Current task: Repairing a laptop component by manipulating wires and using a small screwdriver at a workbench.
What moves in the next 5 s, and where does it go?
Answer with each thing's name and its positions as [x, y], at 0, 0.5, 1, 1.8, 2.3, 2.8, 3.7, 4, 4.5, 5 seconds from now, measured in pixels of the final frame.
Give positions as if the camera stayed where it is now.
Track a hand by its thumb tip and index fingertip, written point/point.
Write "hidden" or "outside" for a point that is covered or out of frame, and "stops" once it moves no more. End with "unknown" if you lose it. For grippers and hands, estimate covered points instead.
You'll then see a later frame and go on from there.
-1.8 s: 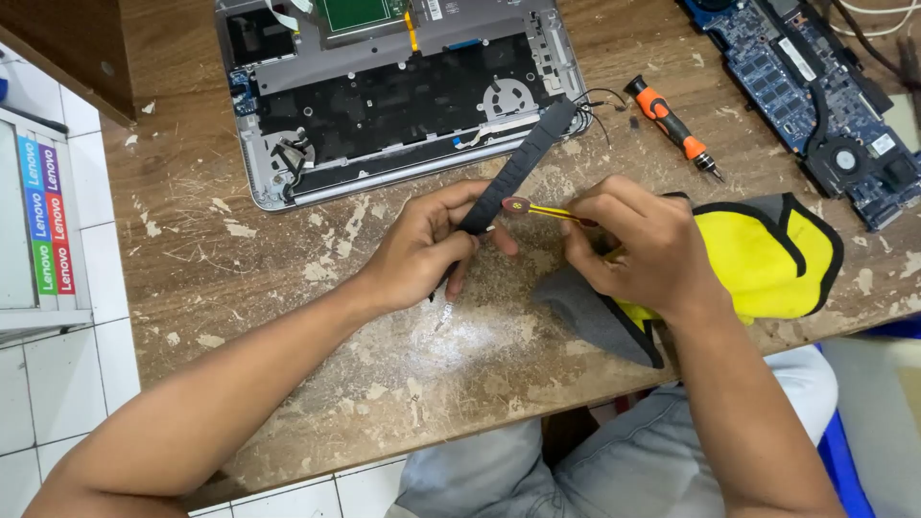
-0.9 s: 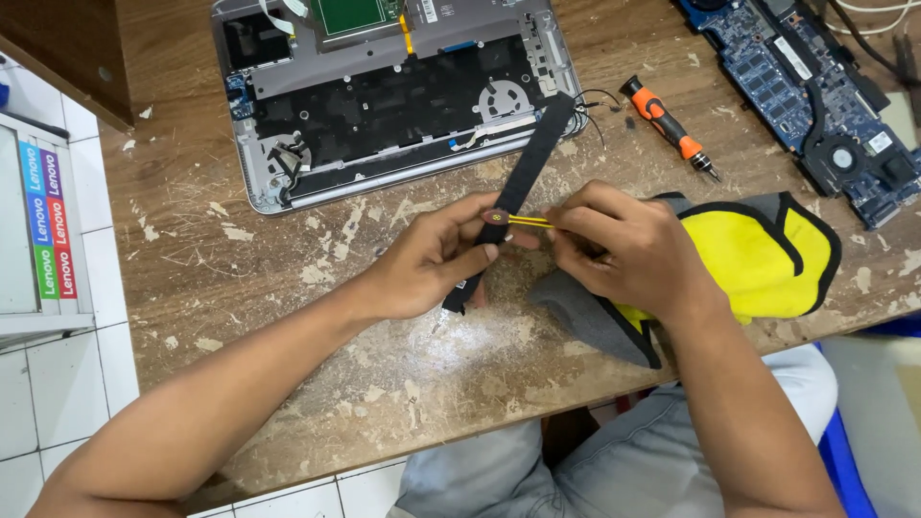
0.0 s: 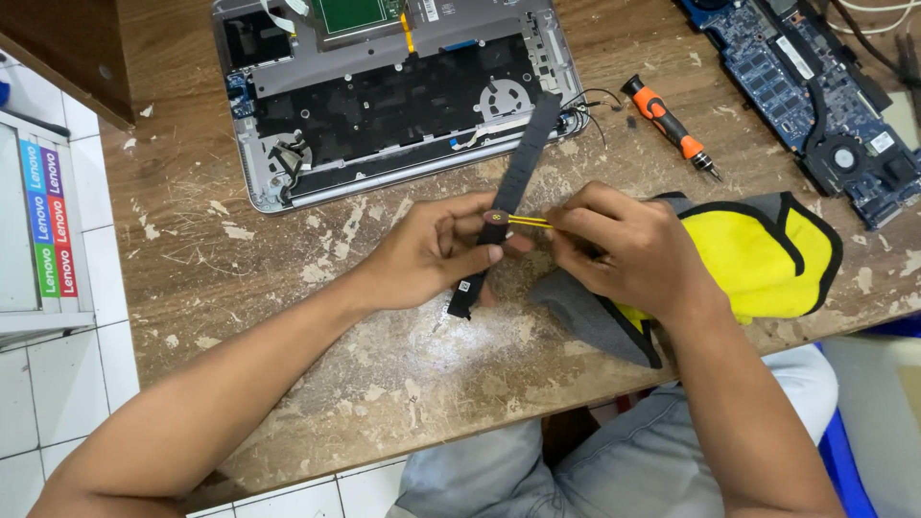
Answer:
small yellow-handled brush: [535, 222] [535, 230] [538, 229] [541, 227] [543, 215] [542, 223] [537, 233] [538, 226] [586, 171] [564, 198]
left hand: [503, 259]/[528, 200] [501, 264]/[531, 205] [505, 268]/[534, 213] [506, 273]/[536, 216] [500, 274]/[530, 220] [502, 274]/[529, 221] [499, 264]/[519, 219] stops
right hand: [551, 226]/[552, 229] [549, 233]/[550, 238] [549, 234]/[552, 240] [561, 219]/[564, 239] [563, 213]/[565, 231] [561, 217]/[566, 237] [551, 229]/[560, 247] [556, 223]/[565, 242] [589, 176]/[597, 183] [567, 200]/[576, 206]

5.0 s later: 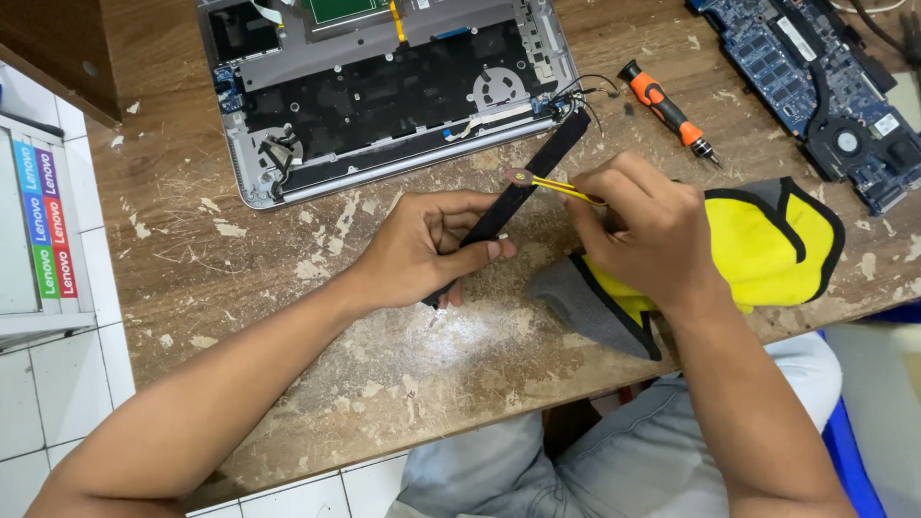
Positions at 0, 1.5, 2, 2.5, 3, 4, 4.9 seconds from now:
long black plastic strip: [508, 206] [507, 216] [507, 216] [507, 216] [507, 216] [540, 232] [517, 231]
small yellow-handled brush: [561, 187] [525, 209] [521, 216] [520, 216] [514, 209] [514, 216] [502, 225]
right hand: [564, 189]/[574, 195] [537, 212]/[544, 215] [534, 216]/[547, 219] [532, 225]/[535, 216] [527, 212]/[524, 213] [514, 219]/[518, 210] [519, 215]/[527, 229]

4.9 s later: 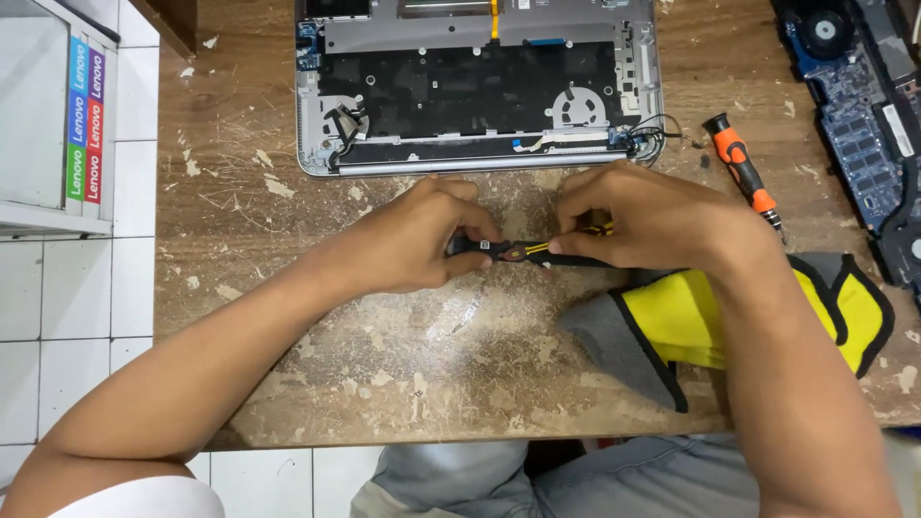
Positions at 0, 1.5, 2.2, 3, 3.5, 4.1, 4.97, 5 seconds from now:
long black plastic strip: [558, 255] [562, 253] [515, 247] [518, 254] [525, 254] [552, 251] stops
small yellow-handled brush: [547, 246] [522, 232] [516, 248] [496, 240] [495, 238] [509, 225] [518, 232] [517, 232]
left hand: [482, 264]/[490, 251] [473, 274]/[471, 248] [466, 267]/[472, 248] [463, 271]/[469, 253] [466, 272]/[468, 251] [479, 270]/[485, 234] stops
right hand: [567, 241]/[570, 256] [521, 235]/[554, 228] [523, 247]/[555, 256] [508, 242]/[530, 248] [509, 242]/[529, 244] [520, 230]/[546, 230] [534, 238]/[555, 243] [529, 239]/[549, 244]

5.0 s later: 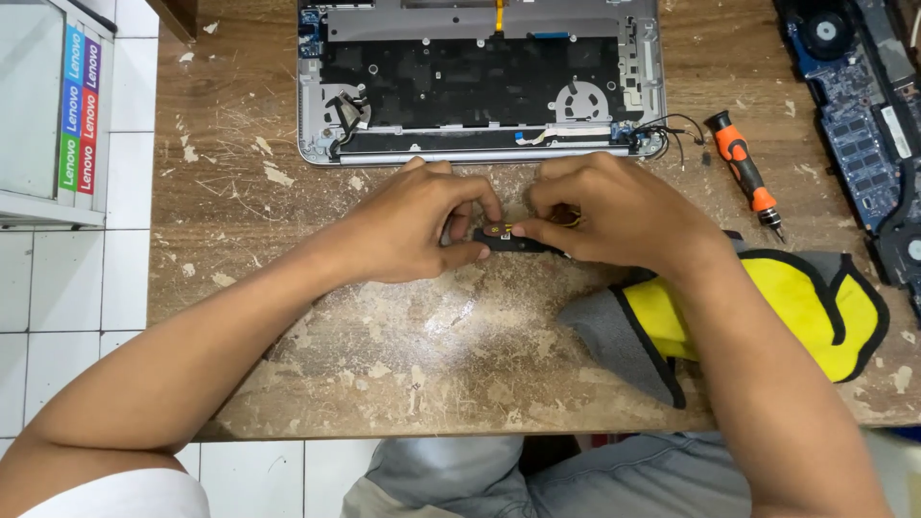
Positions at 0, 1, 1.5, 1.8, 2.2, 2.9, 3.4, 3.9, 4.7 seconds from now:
long black plastic strip: [550, 248] [528, 250] [548, 251] [547, 252] [525, 251] [527, 252] [523, 252] [506, 241] [546, 252]
small yellow-handled brush: [517, 226] [502, 235] [516, 237] [513, 238] [500, 236] [505, 239] [512, 242] stops
right hand: [529, 233]/[549, 238] [518, 235]/[536, 242] [534, 241]/[556, 247] [531, 240]/[555, 246] [513, 238]/[538, 247] [519, 241]/[542, 251] [532, 244]/[554, 255] [534, 246]/[559, 255] [533, 241]/[560, 248]

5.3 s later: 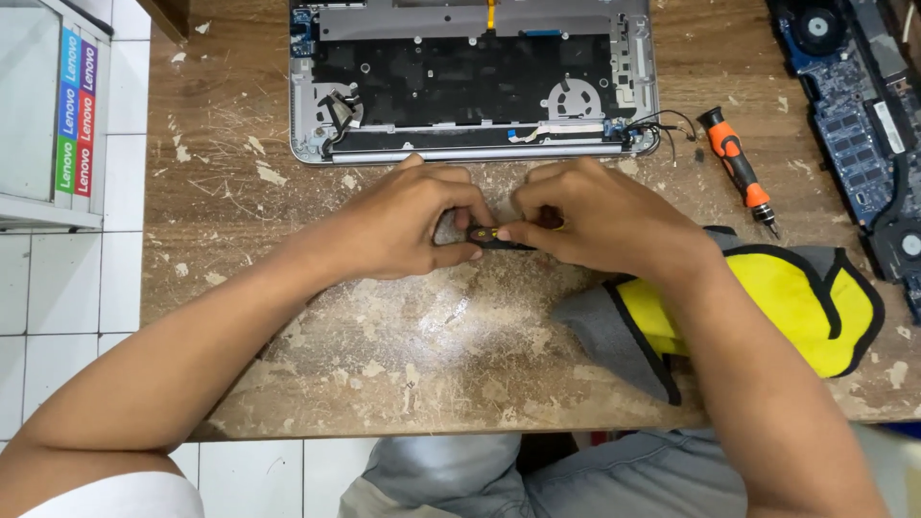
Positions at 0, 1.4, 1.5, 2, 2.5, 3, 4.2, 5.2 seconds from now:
long black plastic strip: [521, 246] [580, 251] [581, 248] [549, 235] [550, 234] [570, 238] [542, 243] [527, 240]
small yellow-handled brush: [498, 232] [535, 239] [533, 236] [531, 227] [522, 222] [528, 222] [513, 231] [501, 226]
right hand: [510, 237]/[536, 248] [553, 240]/[585, 243] [551, 236]/[582, 240] [543, 226]/[576, 229] [533, 225]/[568, 226] [541, 222]/[571, 224] [529, 234]/[557, 233] [515, 226]/[541, 229]

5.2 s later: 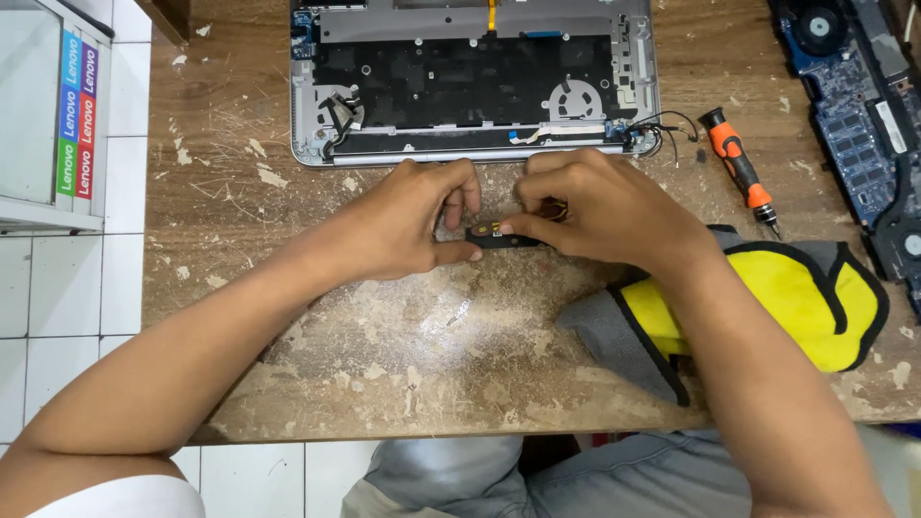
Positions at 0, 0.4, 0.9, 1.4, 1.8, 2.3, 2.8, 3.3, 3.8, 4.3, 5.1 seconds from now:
long black plastic strip: [527, 242] [515, 244] [509, 246] [508, 244] [490, 241] [497, 243] [485, 238] [500, 236] [525, 244] [535, 244] [546, 240]
small yellow-handled brush: [501, 227] [489, 230] [491, 233] [501, 237] [486, 236] [503, 239] [488, 242] [513, 240] [508, 233] [519, 235] [520, 224]
right hand: [515, 228]/[540, 230] [504, 232]/[527, 235] [509, 234]/[532, 239] [516, 240]/[539, 246] [505, 239]/[522, 246] [522, 240]/[544, 248] [505, 241]/[527, 248] [530, 241]/[555, 247] [524, 236]/[553, 241] [536, 233]/[566, 239] [535, 226]/[568, 233]

